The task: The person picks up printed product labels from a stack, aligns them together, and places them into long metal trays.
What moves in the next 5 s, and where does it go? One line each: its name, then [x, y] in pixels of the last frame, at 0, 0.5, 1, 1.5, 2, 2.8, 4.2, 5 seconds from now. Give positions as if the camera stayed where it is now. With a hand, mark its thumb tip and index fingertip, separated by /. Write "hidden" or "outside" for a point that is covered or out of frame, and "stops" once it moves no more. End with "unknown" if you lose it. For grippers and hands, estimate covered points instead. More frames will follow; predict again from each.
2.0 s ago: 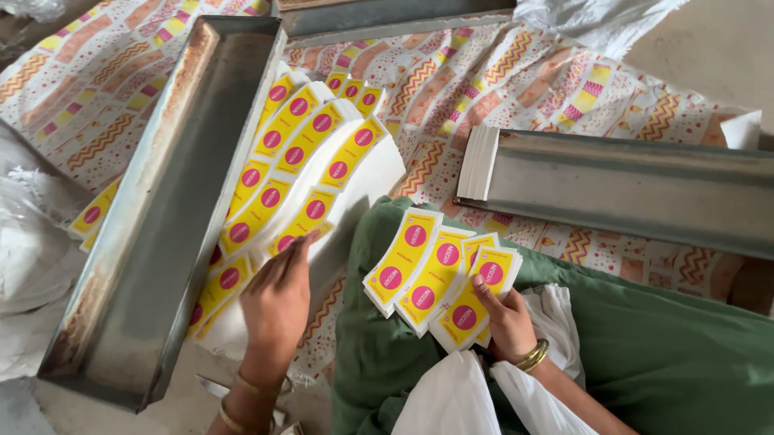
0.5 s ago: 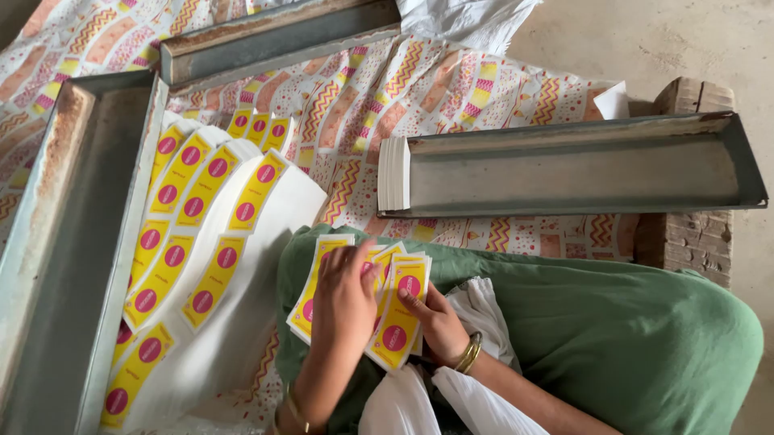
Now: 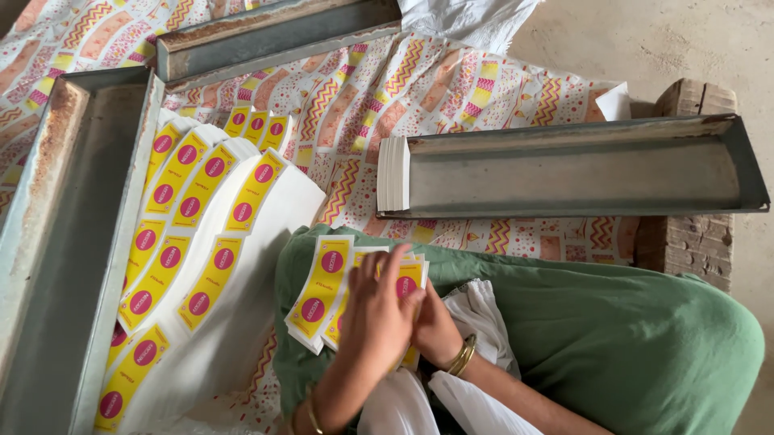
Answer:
left hand: [414, 288]/[402, 242] [380, 289]/[372, 258] [369, 304]/[359, 283] [386, 278]/[382, 253] [408, 332]/[378, 263] [378, 288]/[393, 247] [381, 257]/[378, 224] [370, 288]/[361, 273]
right hand: [392, 314]/[401, 270] [398, 306]/[400, 272] [411, 288]/[399, 274] [406, 294]/[397, 273] [446, 279]/[393, 268] [392, 313]/[397, 266] [405, 292]/[394, 270] [408, 279]/[402, 256]

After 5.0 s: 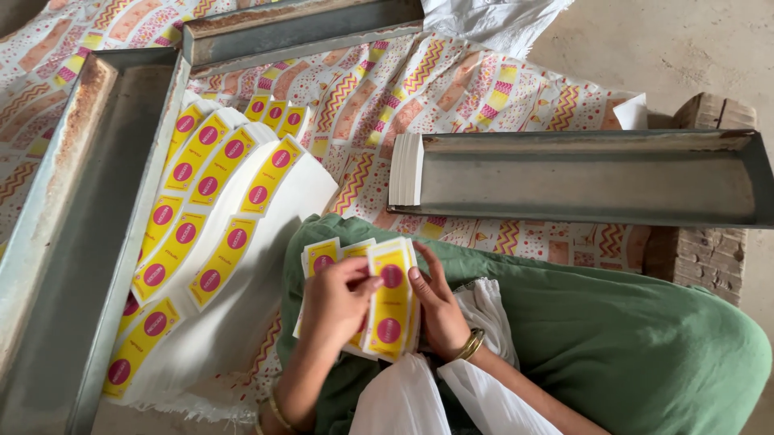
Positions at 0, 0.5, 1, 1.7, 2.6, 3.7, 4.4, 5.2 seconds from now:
bundle of yellow and pink printed labels: [381, 300] [363, 299] [368, 307] [375, 326] [463, 269] [401, 300] [399, 307] [481, 271]
left hand: [378, 276]/[370, 261] [316, 263]/[291, 239] [346, 307]/[347, 295] [352, 330]/[353, 297] [264, 295]/[255, 265] [385, 275]/[388, 278] [382, 282]/[377, 292] [265, 262]/[278, 261]
right hand: [417, 270]/[412, 247] [393, 287]/[390, 273] [399, 287]/[392, 266] [423, 287]/[415, 269] [469, 245]/[459, 246] [425, 271]/[419, 262] [425, 281]/[417, 264] [486, 253]/[479, 243]

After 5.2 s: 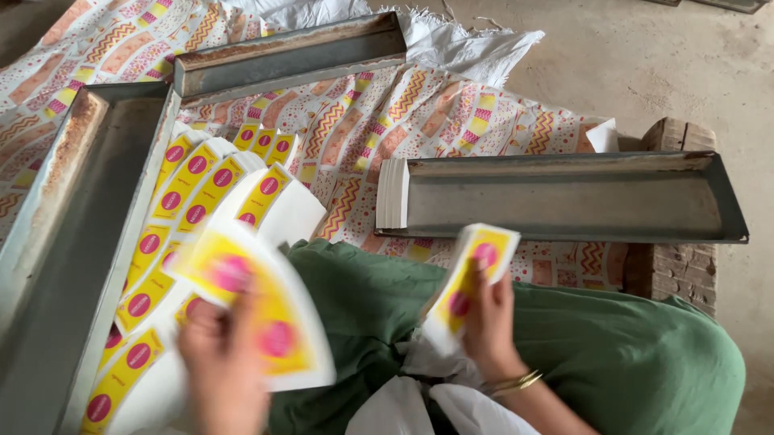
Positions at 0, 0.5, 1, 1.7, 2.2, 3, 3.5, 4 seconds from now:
bundle of yellow and pink printed labels: [469, 284] [398, 314] [303, 332] [293, 342] [332, 324] [307, 327] [298, 335] [316, 333]
left hand: [261, 280]/[273, 279] [394, 295]/[387, 293] [312, 371]/[281, 328] [239, 382]/[249, 330] [299, 295]/[293, 280] [259, 309]/[270, 289] [213, 349]/[226, 300] [302, 306]/[295, 288]
right hand: [474, 266]/[467, 257] [436, 286]/[405, 279] [334, 330]/[306, 298] [316, 336]/[292, 315] [359, 316]/[349, 278] [322, 339]/[304, 305] [330, 335]/[300, 307] [323, 346]/[317, 306]

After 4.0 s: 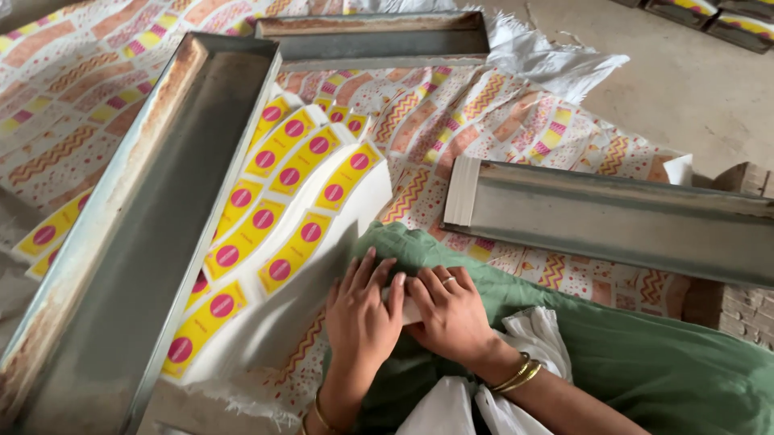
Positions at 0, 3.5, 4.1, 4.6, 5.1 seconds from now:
bundle of yellow and pink printed labels: [405, 304] [416, 289] [386, 294] [386, 292] [408, 289]
left hand: [398, 276]/[388, 258] [387, 258]/[386, 252] [322, 271]/[333, 247] [326, 308]/[341, 272] [397, 250]/[384, 235]

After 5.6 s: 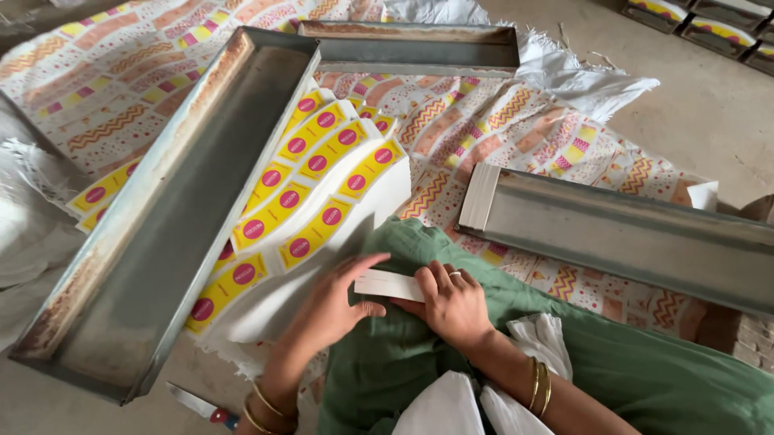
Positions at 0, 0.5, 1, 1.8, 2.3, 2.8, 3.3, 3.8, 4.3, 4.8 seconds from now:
bundle of yellow and pink printed labels: [394, 286] [456, 252] [523, 184] [505, 182] [501, 185] [496, 186] [497, 181] [498, 176] [499, 181] [497, 182]
left hand: [386, 307]/[384, 254] [428, 253]/[441, 228] [494, 182]/[491, 164] [486, 204]/[497, 172] [503, 222]/[496, 171] [477, 208]/[498, 166] [490, 195]/[505, 172] [494, 199]/[513, 180] [492, 199]/[504, 163] [510, 205]/[493, 159]
right hand: [399, 298]/[421, 275] [464, 278]/[473, 251] [521, 182]/[535, 189] [515, 172]/[515, 171] [504, 194]/[507, 175] [502, 200]/[508, 171] [500, 197]/[506, 166] [505, 204]/[508, 167] stops

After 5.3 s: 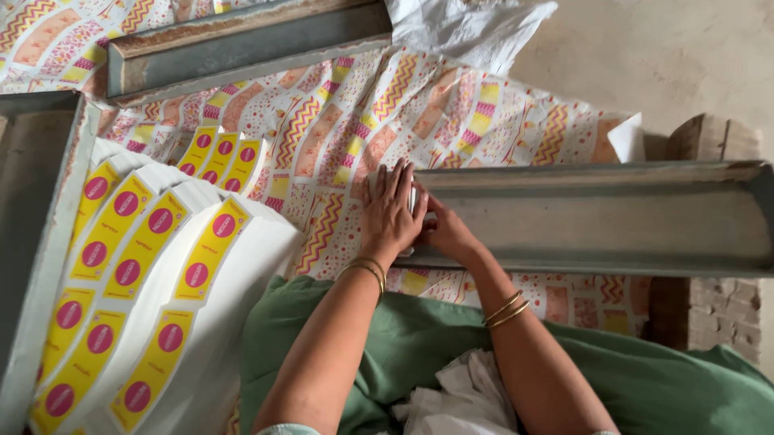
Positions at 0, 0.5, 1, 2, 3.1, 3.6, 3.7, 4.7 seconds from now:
bundle of yellow and pink printed labels: [409, 208] [408, 212] [407, 214] [415, 214] [405, 216] [407, 216] [405, 219] [398, 242]
left hand: [422, 197]/[407, 163] [416, 204]/[408, 169] [421, 199]/[409, 167] [426, 208]/[411, 172] [399, 257]/[395, 221] [398, 253]/[394, 216] [382, 268]/[353, 218] [206, 272]/[173, 256]
right hand: [411, 241]/[413, 185] [416, 241]/[415, 184] [414, 240]/[414, 184] [421, 241]/[420, 185] [417, 250]/[417, 190] [416, 251]/[419, 194] [421, 254]/[416, 207] [353, 235]/[351, 220]

